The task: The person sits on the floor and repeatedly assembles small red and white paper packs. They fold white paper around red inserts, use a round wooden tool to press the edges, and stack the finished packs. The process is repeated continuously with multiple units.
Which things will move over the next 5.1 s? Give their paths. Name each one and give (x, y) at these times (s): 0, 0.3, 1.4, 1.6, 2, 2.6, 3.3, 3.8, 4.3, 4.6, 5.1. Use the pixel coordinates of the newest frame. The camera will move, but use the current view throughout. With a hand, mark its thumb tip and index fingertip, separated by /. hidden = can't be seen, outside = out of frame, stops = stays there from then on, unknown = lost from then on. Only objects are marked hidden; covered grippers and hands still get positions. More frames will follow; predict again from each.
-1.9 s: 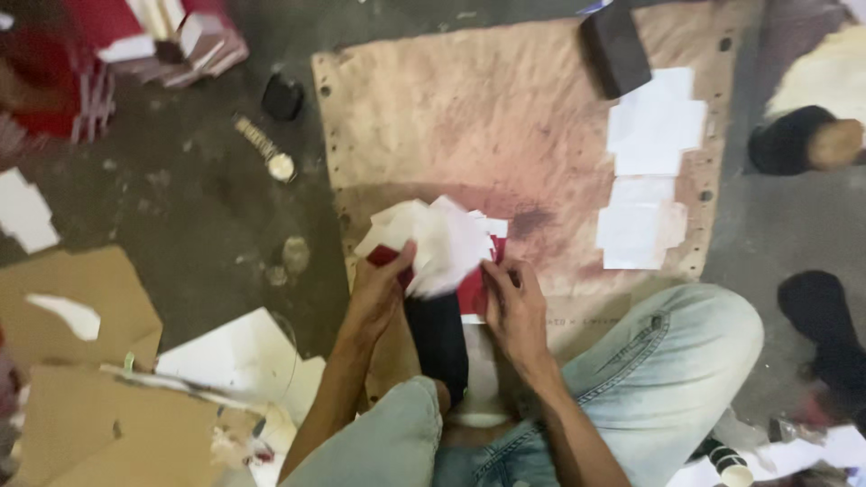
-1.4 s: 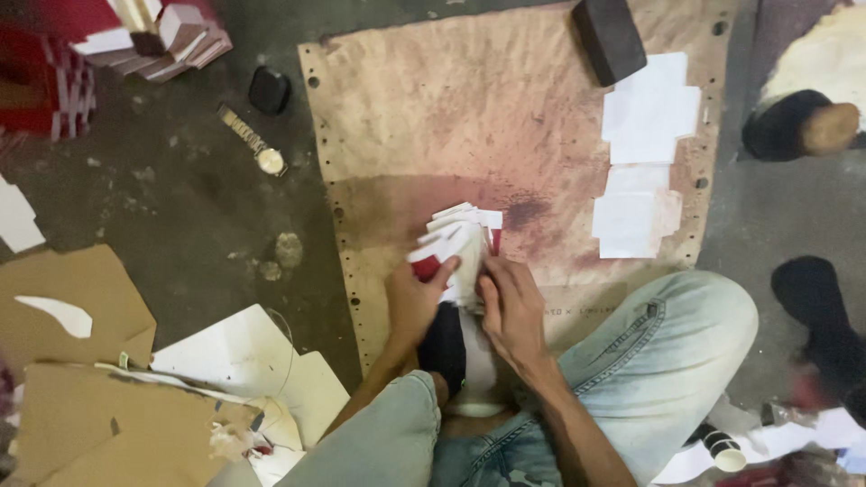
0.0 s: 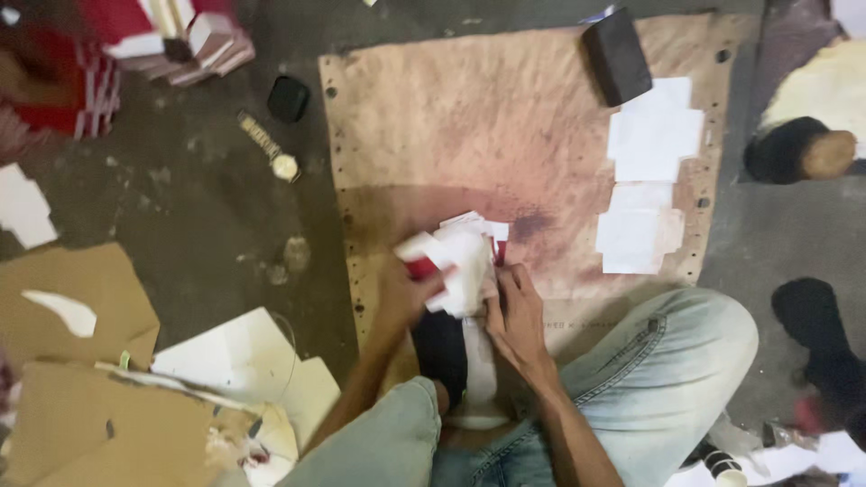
stack of red and white paper packs: (453, 262) (464, 256) (472, 247) (475, 251) (478, 265) (464, 258) (473, 270) (504, 238) (490, 260) (491, 246) (484, 272)
left hand: (445, 266)/(429, 260) (443, 264)/(423, 257) (464, 272)/(450, 239) (481, 279)/(481, 248) (478, 288)/(478, 236) (469, 262)/(465, 221) (472, 260)/(483, 249) (494, 270)/(489, 240) (503, 290)/(484, 213) (483, 295)/(491, 226) (480, 273)/(473, 239)
right hand: (487, 284)/(492, 271) (487, 282)/(492, 271) (484, 298)/(481, 279) (498, 281)/(490, 249) (517, 225)/(529, 211) (478, 280)/(491, 235) (493, 253)/(501, 225) (546, 221)/(536, 200) (543, 281)/(514, 214) (459, 331)/(480, 254) (500, 250)/(504, 223)

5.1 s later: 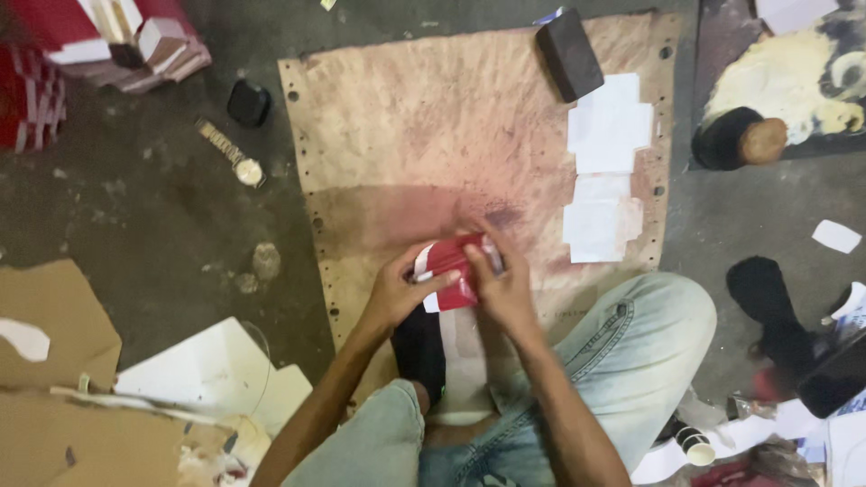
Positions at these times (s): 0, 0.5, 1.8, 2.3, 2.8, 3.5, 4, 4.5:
stack of red and white paper packs: (455, 271) (439, 244) (418, 265) (432, 262) (437, 261) stops
left hand: (451, 272)/(442, 239) (450, 278)/(412, 211) (420, 250)/(420, 239) (423, 272)/(423, 253) stops
right hand: (469, 247)/(471, 221) (465, 216)/(470, 186) (436, 287)/(435, 240) (448, 280)/(451, 232) (452, 285)/(452, 247) (474, 256)/(475, 253) (470, 245)/(458, 218) (474, 250)/(468, 230)

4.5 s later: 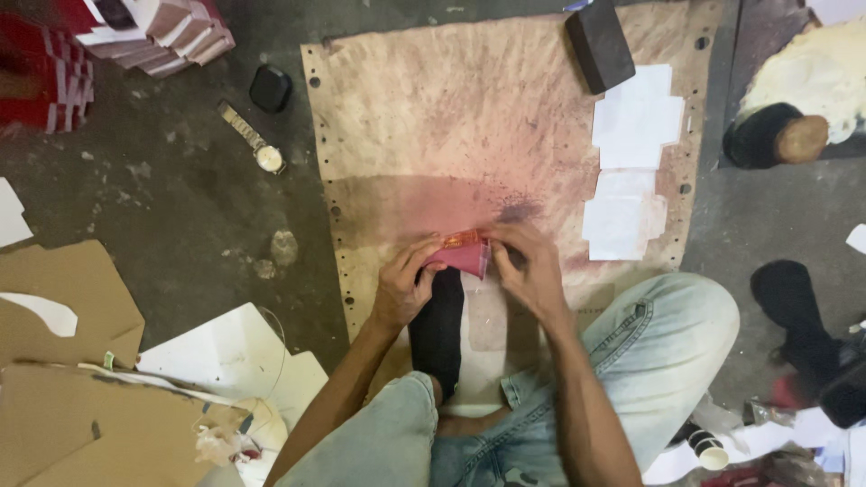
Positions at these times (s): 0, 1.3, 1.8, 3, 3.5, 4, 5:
stack of red and white paper packs: (461, 253) (475, 232) (485, 245) (632, 15) outside outside outside
stack of red and white paper pack blanks: hidden hidden hidden hidden outside outside (500, 231)
left hand: (440, 263)/(437, 243) (472, 222)/(461, 204) (470, 253)/(476, 231) (434, 203)/(427, 168) outside outside (482, 251)/(493, 211)
right hand: (492, 243)/(487, 222) (553, 178)/(518, 193) (502, 242)/(498, 228) (600, 32)/outside outside (572, 135)/(614, 87) (496, 236)/(546, 183)

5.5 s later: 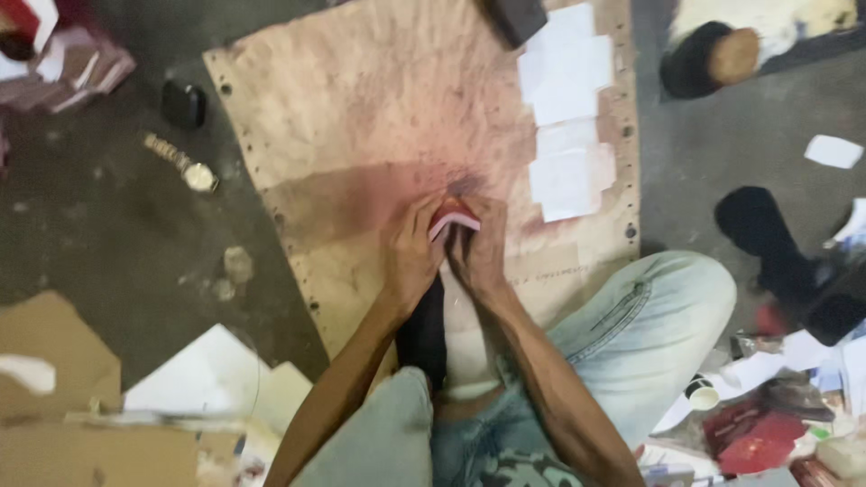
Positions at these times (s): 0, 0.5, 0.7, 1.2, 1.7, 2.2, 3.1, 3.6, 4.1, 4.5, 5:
stack of red and white paper pack blanks: (455, 219) (456, 218) (461, 212) (479, 211) (493, 208) (526, 197) (515, 178) (531, 186) (527, 190) (525, 187) (514, 179)
round black tool with wooden knob: (710, 60) (710, 60) (710, 60) (710, 60) (710, 60) (710, 60) (710, 60) (761, 60) (798, 69) (716, 158) (534, 189)
left hand: (444, 221)/(438, 187) (453, 215)/(459, 210) (468, 228)/(464, 226) (477, 229)/(471, 221) (486, 225)/(464, 208) (504, 213)/(498, 194) (480, 237)/(510, 213) (513, 237)/(516, 204) (514, 225)/(521, 206) (516, 219)/(519, 189) (501, 222)/(497, 154)
right hand: (452, 206)/(462, 177) (470, 228)/(476, 216) (498, 222)/(504, 217) (504, 218)/(508, 215) (509, 218)/(518, 217) (527, 207)/(585, 188) (517, 186)/(562, 144) outside (772, 28)/outside (677, 137)/(706, 108) (536, 199)/(568, 164)

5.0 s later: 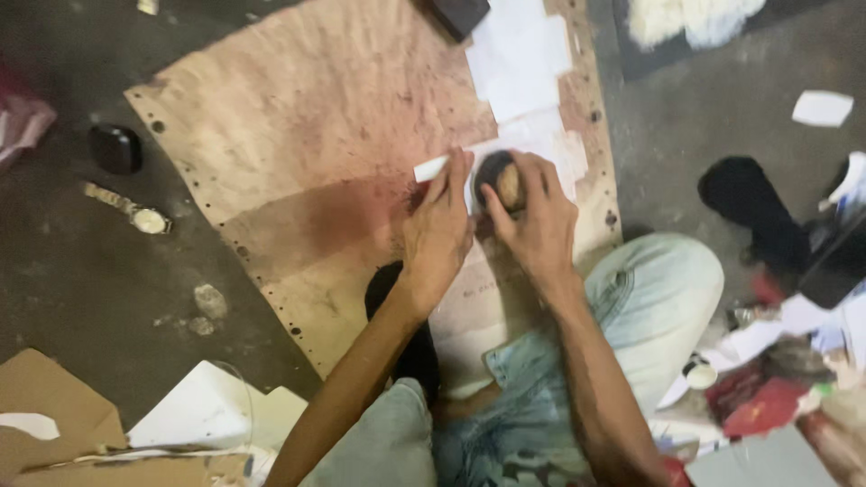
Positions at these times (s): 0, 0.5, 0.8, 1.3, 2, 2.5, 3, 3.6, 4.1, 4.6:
stack of red and white paper pack blanks: (480, 176) (483, 182) (488, 186) (488, 184) (488, 181) (481, 182) (488, 188) (493, 190) (493, 194) (466, 204)
round black tool with wooden knob: (502, 184) (548, 159) (572, 147) (507, 218) (545, 198) (535, 161) (556, 210) (678, 25) stops
left hand: (473, 221)/(459, 151) (488, 222)/(462, 154) (484, 220)/(458, 156) (463, 228)/(451, 158) (450, 229)/(498, 198) (458, 231)/(489, 186) (476, 229)/(454, 161) (475, 208)/(470, 190) (463, 197)/(477, 148) (442, 233)/(439, 195)
right hand: (502, 199)/(530, 159) (532, 177)/(551, 145) (554, 176)/(568, 148) (485, 211)/(502, 173) (559, 193)/(599, 171) (524, 161)/(568, 129) (528, 205)/(581, 175) (592, 95)/(605, 98) (499, 252)/(522, 198) (501, 258)/(525, 228)

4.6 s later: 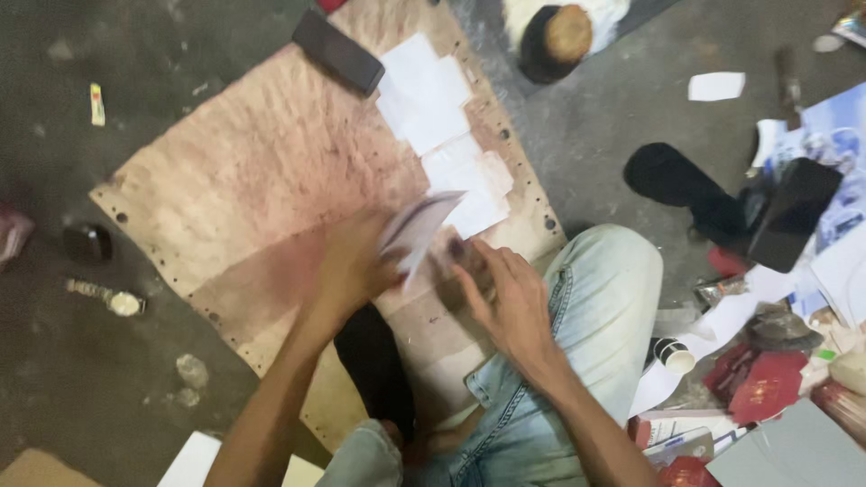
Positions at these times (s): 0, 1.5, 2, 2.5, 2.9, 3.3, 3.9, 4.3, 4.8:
stack of red and white paper pack blanks: (417, 233) (331, 286) (342, 291) (364, 303) (353, 294) (348, 288) (368, 305) (339, 292) (345, 297)
left hand: (399, 264)/(392, 229) (334, 320)/(329, 300) (342, 318)/(339, 297) (355, 322)/(347, 301) (352, 321)/(347, 302) (350, 321)/(344, 306) (369, 326)/(361, 315) (351, 320)/(342, 306) (350, 317)/(340, 300)
right hand: (455, 276)/(472, 244) (388, 293)/(392, 281) (383, 283)/(383, 271) (394, 282)/(390, 268) (394, 290)/(394, 281) (395, 288)/(393, 280) (402, 287)/(395, 271) (400, 293)/(392, 280) (384, 301)/(386, 276)

